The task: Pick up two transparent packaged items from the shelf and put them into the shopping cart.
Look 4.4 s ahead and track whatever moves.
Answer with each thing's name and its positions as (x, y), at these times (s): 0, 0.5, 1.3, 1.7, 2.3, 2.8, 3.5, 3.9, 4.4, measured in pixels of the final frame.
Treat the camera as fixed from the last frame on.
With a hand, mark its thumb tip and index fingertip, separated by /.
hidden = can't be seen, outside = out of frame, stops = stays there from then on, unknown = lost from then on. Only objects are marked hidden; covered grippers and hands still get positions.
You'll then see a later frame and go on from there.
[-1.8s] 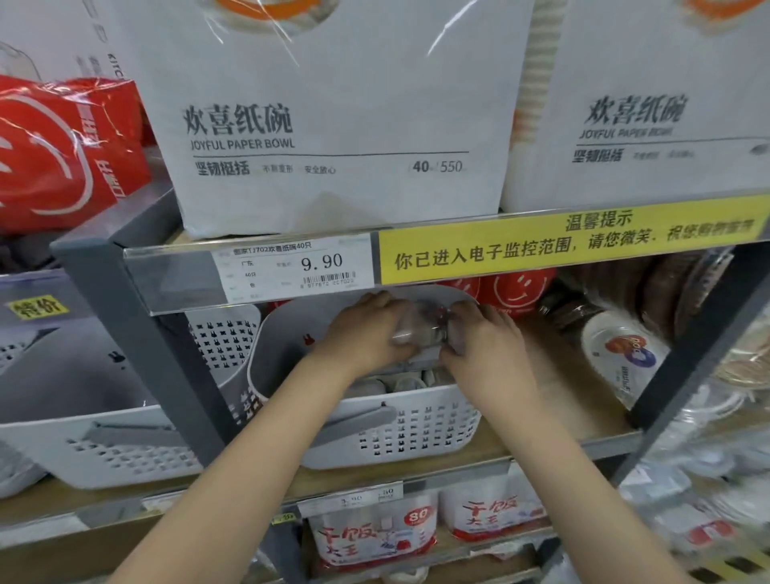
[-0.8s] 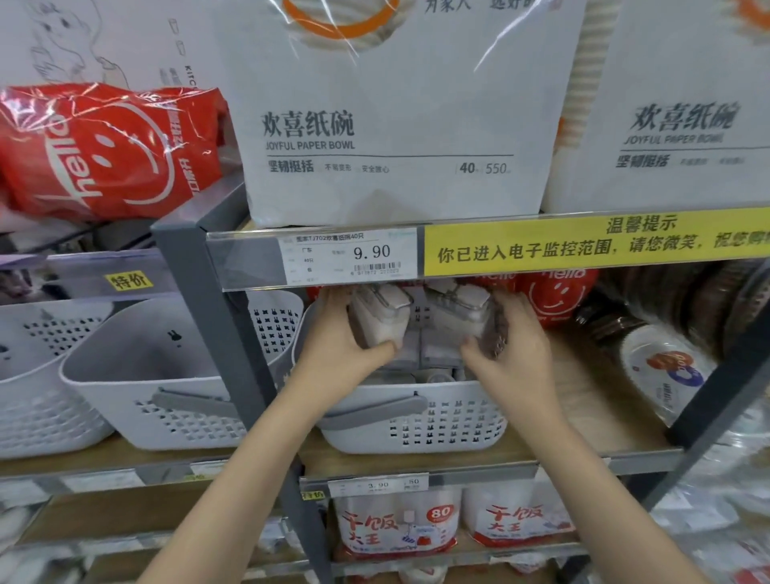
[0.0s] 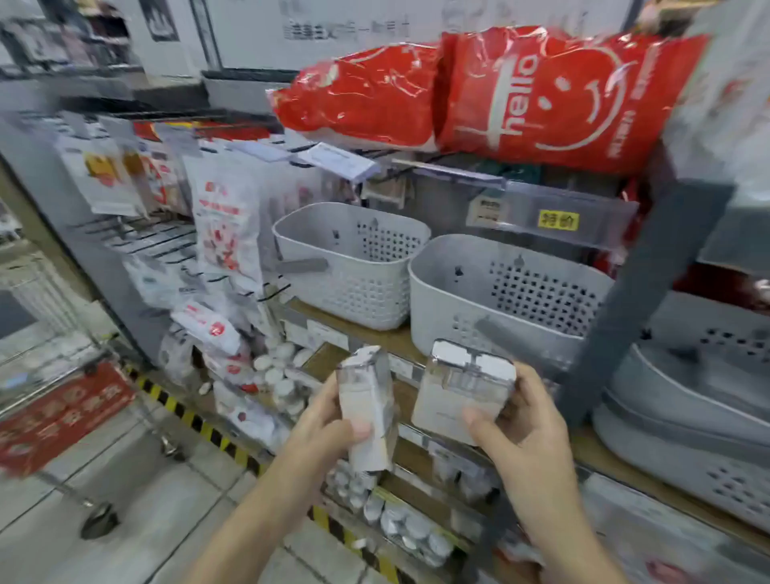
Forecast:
flat clear toothpick dispenser with white flip lids: (367, 407) outside outside outside outside outside outside stops
flat clear toothpick dispenser with white flip lids: (463, 393) (14, 451) outside outside outside outside outside outside outside
left hand: (370, 434)/(378, 375) outside outside outside outside outside outside outside outside
right hand: (456, 410)/(476, 368) (82, 458)/(78, 418) (9, 335)/(0, 312) outside outside outside outside outside outside

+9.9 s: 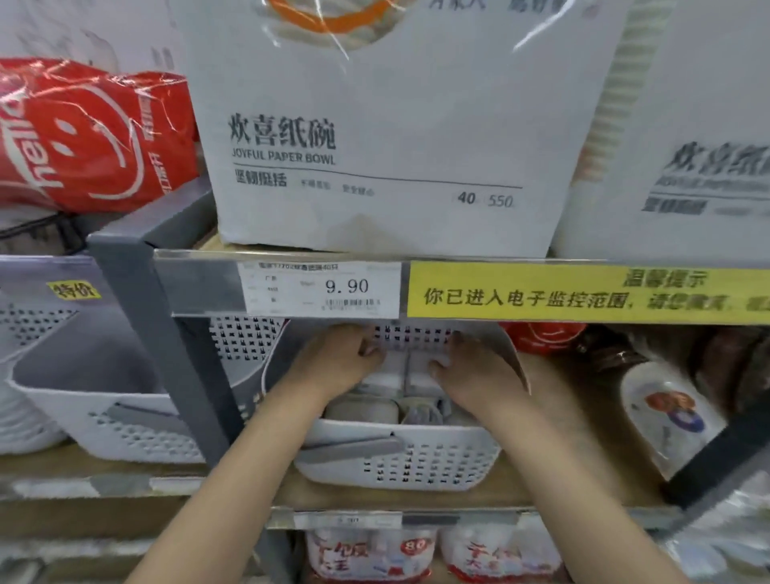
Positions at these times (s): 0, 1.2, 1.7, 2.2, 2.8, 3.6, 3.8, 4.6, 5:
small translucent floss pick box: (383, 373) (356, 336) (48, 515) hidden hidden hidden hidden outside outside
small translucent floss pick box: (427, 373) (430, 332) (178, 484) hidden hidden hidden hidden outside outside
left hand: (383, 348)/(371, 359) (354, 338)/(349, 303) outside unknown
right hand: (430, 351)/(448, 343) (433, 340)/(443, 334) (220, 497)/(205, 446) unknown

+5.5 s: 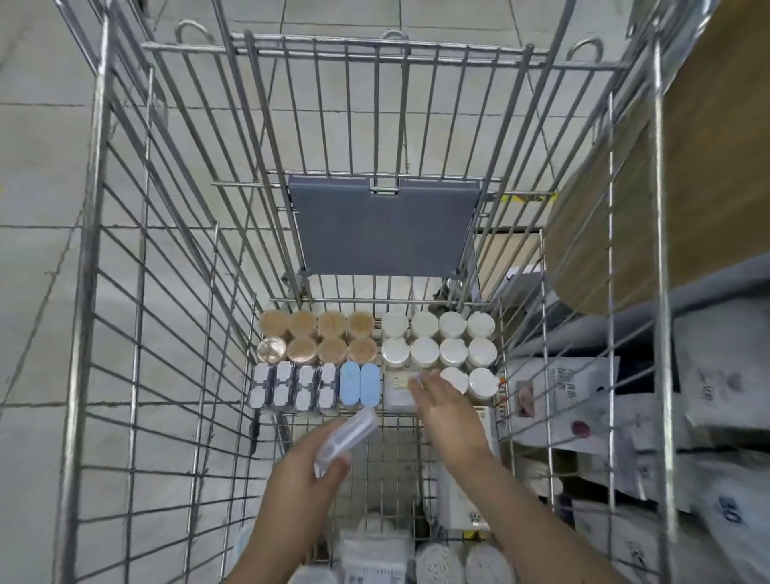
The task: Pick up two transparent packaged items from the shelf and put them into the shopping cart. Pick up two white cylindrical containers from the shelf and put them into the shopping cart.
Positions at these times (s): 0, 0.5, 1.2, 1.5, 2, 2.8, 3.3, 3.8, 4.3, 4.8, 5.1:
small translucent floss pick box: (345, 440) (379, 400) (414, 383) (413, 384) (410, 381) (410, 381) hidden hidden hidden hidden hidden
left hand: (347, 453)/(346, 413) (378, 412)/(385, 377) (395, 424)/(412, 388) (393, 411)/(407, 379) (348, 482)/(358, 443) unknown
right hand: (451, 470)/(421, 411) (443, 435)/(441, 393) (444, 498)/(462, 452) (448, 482)/(461, 443) (433, 525)/(433, 495) unknown

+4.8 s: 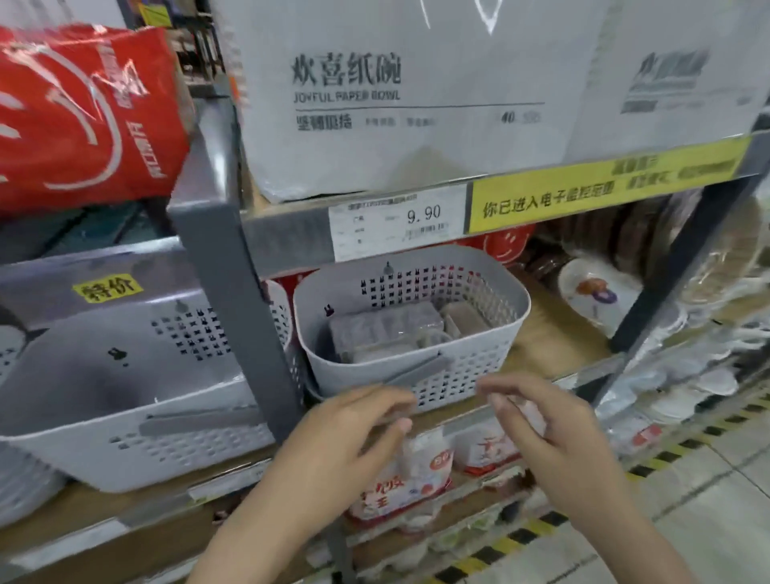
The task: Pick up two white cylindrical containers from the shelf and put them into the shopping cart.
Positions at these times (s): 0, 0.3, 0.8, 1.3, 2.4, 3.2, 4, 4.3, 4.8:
clear cotton swab box with white lid: (383, 352) (383, 352) (383, 352) (392, 353) (385, 353) (389, 326) outside hidden hidden
clear cotton swab box with white lid: (464, 320) (464, 320) (459, 321) (454, 321) (453, 294) (457, 286) (422, 497) outside hidden
left hand: (413, 415)/(431, 391) (402, 329)/(410, 316) (385, 337)/(381, 314) (388, 343)/(380, 321) (374, 361)/(362, 353) (394, 339)/(369, 325) outside unknown
right hand: (490, 389)/(470, 385) (489, 307)/(475, 301) (445, 335)/(429, 311) (451, 353)/(429, 306) (465, 259)/(454, 251) (474, 250)/(459, 245) (432, 407)/(358, 419) outside unknown

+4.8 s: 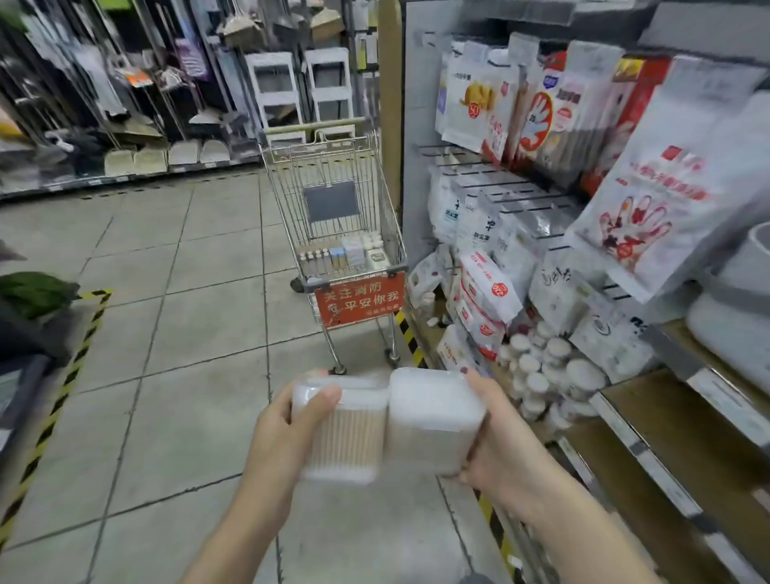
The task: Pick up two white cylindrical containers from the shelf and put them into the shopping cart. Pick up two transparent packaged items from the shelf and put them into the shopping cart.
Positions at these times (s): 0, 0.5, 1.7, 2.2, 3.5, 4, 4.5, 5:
clear cotton swab box with white lid: (340, 427) (336, 283) (313, 229) (313, 249) (309, 270) (309, 270) (309, 270) hidden
clear cotton swab box with white lid: (433, 420) (387, 261) (345, 217) (338, 240) (324, 266) (324, 266) (324, 266) hidden
left hand: (332, 397)/(337, 375) (341, 251)/(330, 260) (318, 222)/(306, 219) (318, 243)/(305, 246) (312, 265)/(310, 263) (321, 230)/(325, 230) (309, 193)/(315, 192) (446, 242)/(470, 235)
right hand: (466, 371)/(425, 383) (389, 252)/(379, 264) (343, 219)/(352, 221) (335, 245)/(345, 244) (334, 263)/(337, 262) (348, 234)/(347, 235) (373, 219)/(371, 217) (486, 316)/(486, 307)

